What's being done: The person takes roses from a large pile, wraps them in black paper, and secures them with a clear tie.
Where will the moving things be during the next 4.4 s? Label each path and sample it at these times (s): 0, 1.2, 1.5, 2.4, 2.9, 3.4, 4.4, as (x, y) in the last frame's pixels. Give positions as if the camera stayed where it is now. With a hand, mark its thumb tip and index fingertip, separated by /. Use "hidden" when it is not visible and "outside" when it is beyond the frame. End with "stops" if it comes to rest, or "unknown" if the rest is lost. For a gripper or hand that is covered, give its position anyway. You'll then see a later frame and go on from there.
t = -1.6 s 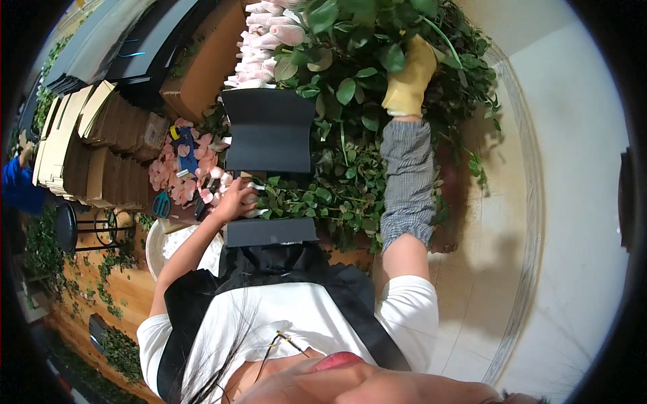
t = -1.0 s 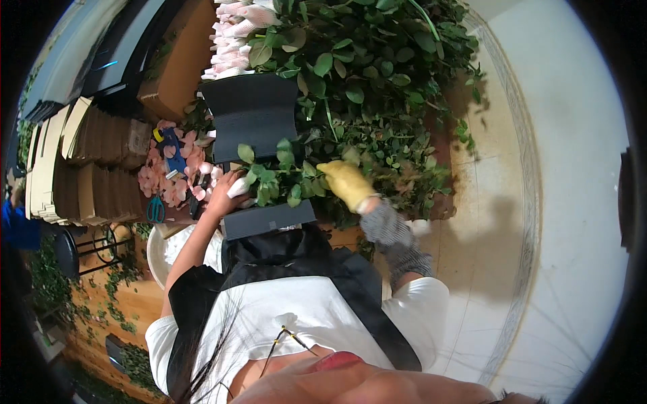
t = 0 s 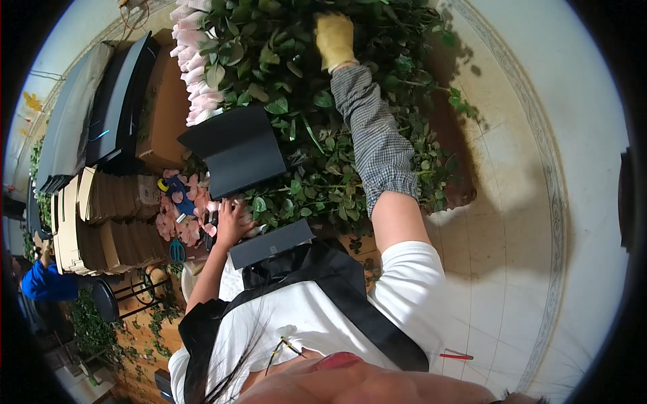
pink rose with leafy stem: hidden hidden (261, 39) (269, 193) (290, 185) (250, 194) (250, 194)
white mesh bud sleeve: hidden hidden hidden (237, 203) (265, 190) (231, 199) (231, 199)
left hand: (252, 222)/(242, 200) (251, 225)/(241, 204) (252, 224)/(242, 203) (265, 221)/(253, 201) (268, 220)/(256, 200) (262, 236)/(258, 233) (256, 221)/(253, 221)
right hand: (318, 26)/(320, 23) (308, 26)/(305, 20) (312, 12)/(310, 6) (324, 197)/(310, 184) (322, 184)/(321, 176) (275, 227)/(281, 219) (281, 216)/(284, 208)

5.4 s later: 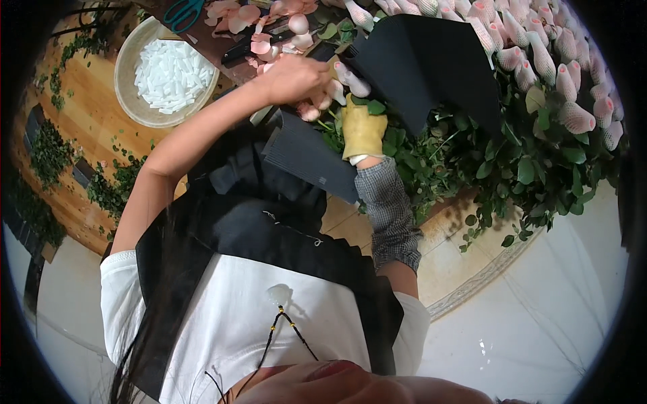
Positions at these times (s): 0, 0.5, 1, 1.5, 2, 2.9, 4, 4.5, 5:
white mesh bud sleeve: (351, 80) (351, 80) (351, 80) (351, 80) (237, 59) hidden hidden hidden hidden
bunch of white mesh sleeves: (323, 97) (278, 73) (314, 103) (278, 73) hidden hidden hidden hidden hidden
left hand: (317, 87)/(317, 80) (285, 67)/(276, 60) (335, 78)/(333, 75) (285, 52)/(283, 53) (227, 63)/(222, 67) (299, 94)/(303, 89) (312, 104)/(315, 93) (315, 101)/(322, 98) (321, 114)/(323, 103)
right hand: (340, 104)/(349, 96) (350, 107)/(359, 109) (353, 98)/(360, 100) (356, 100)/(359, 102) (357, 97)/(364, 105) (319, 123)/(330, 110) (328, 119)/(330, 109) (327, 121)/(330, 113) (333, 122)/(333, 118)

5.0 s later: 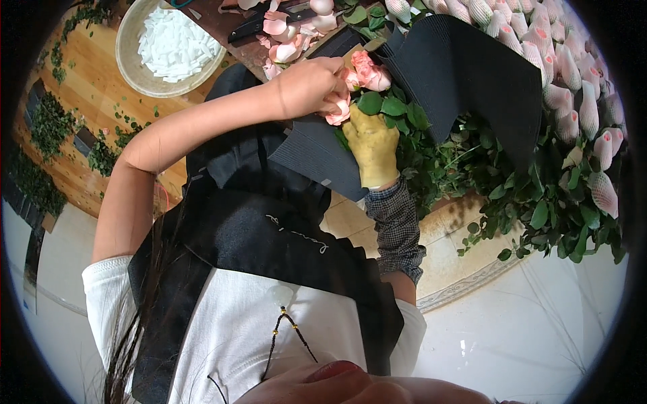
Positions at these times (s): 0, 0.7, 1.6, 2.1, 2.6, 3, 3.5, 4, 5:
pink rose with leafy stem: (375, 79) (375, 79) (375, 79) (375, 79) (375, 79) (374, 75) (382, 121) (399, 150) (393, 154)
left hand: (338, 107)/(341, 95) (298, 42)/(299, 25) (329, 85)/(327, 83) (332, 105)/(341, 93) (352, 75)/(361, 43) (365, 84)/(366, 55) (359, 120)/(367, 103) (380, 143)/(396, 126) (381, 140)/(391, 131)
right hand: (350, 115)/(351, 112) (344, 114)/(355, 105) (334, 114)/(349, 97) (356, 98)/(364, 93) (358, 99)/(369, 89) (382, 104)/(394, 93) (382, 121)/(393, 102) (376, 141)/(395, 122) (377, 153)/(388, 132)

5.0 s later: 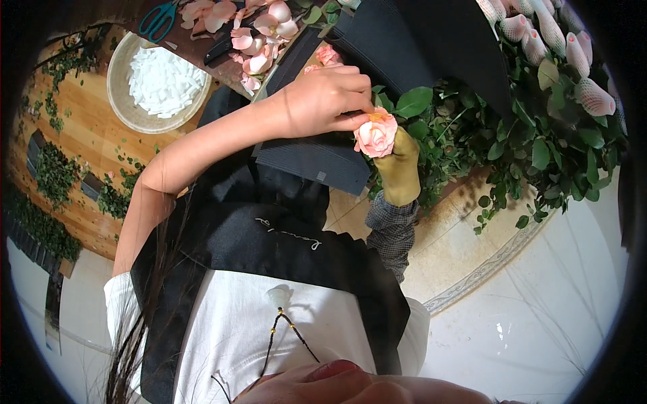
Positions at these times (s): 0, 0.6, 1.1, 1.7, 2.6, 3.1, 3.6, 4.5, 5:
pink rose with leafy stem: (376, 134) (378, 137) (380, 134) (378, 133) (375, 123) (361, 110) (341, 63) (333, 54) (326, 53)
left hand: (359, 121)/(365, 109) (305, 57)/(296, 42) (354, 130)/(364, 109) (342, 132)/(353, 123) (350, 123)/(358, 110) (335, 115)/(338, 105) (262, 49)/(251, 44) (302, 54)/(310, 39) (301, 58)/(309, 32)
right hand: (362, 138)/(367, 115) (363, 139)/(369, 115) (363, 134)/(371, 111) (362, 134)/(369, 109) (360, 125)/(371, 102) (355, 114)/(360, 96) (349, 82)/(359, 80) (341, 100)/(350, 83) (336, 88)/(343, 74)

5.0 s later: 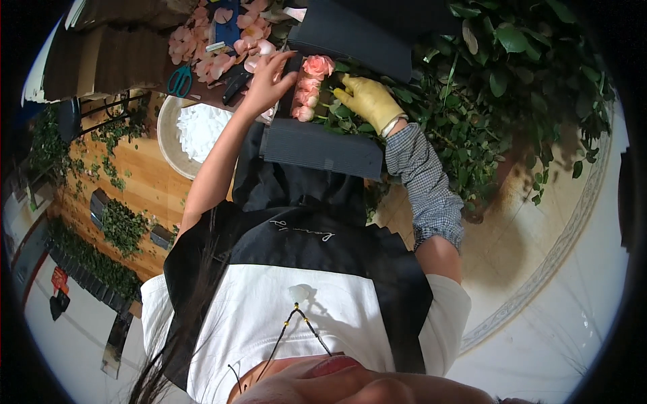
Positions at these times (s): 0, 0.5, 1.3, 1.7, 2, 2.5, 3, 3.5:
black corrugated wrapping paper: (364, 32) (364, 32) (364, 32) (364, 32) (364, 32) (364, 32) (339, 134) (328, 114)
black corrugated paper flap: (321, 148) (321, 148) (321, 148) (334, 155) (322, 149) (343, 152) hidden hidden
left hand: (299, 79)/(296, 56) (315, 83)/(307, 62) (314, 86)/(304, 67) (328, 118)/(318, 115) (344, 134)/(335, 133) (325, 118)/(313, 124) (323, 118)/(314, 113) (132, 64)/(127, 57)
right hand: (339, 94)/(342, 82) (336, 91)/(345, 81) (328, 83)/(326, 69) (325, 86)/(329, 65) (330, 98)/(333, 72) (347, 86)/(347, 61) (435, 95)/(408, 70) (324, 107)/(318, 72)

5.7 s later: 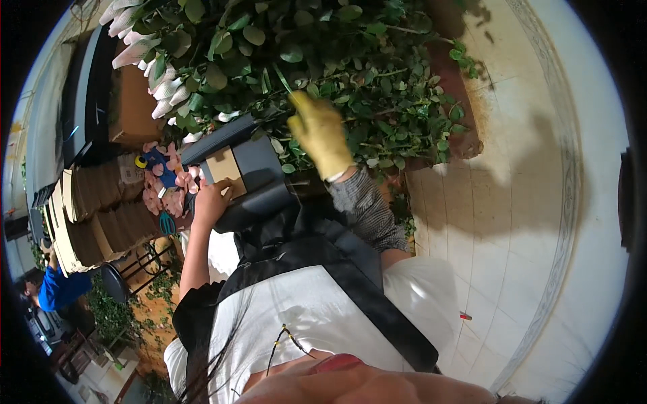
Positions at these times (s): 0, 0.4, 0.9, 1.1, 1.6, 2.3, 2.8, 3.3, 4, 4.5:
pink rose with leafy stem: hidden hidden hidden (287, 106) (266, 126) (291, 162) stops
pink rose with leafy stem: hidden hidden hidden hidden hidden hidden (292, 89) (283, 89) (287, 143) (287, 142)
left hand: (232, 189)/(230, 184) (233, 189)/(231, 184) (236, 188)/(232, 182) (238, 185)/(234, 180) (234, 186)/(232, 174) (237, 197)/(239, 184) (240, 191)/(241, 184) (243, 191)/(244, 182) (235, 188)/(234, 178) (234, 187)/(231, 173)
right hand: (280, 141)/(279, 125) (320, 115)/(325, 103) (323, 89)/(318, 77) (319, 103)/(317, 91) (331, 124)/(320, 116) (302, 91)/(299, 80) (320, 78)/(324, 77) (338, 66)/(340, 63) (350, 139)/(351, 140) (305, 59)/(304, 38)

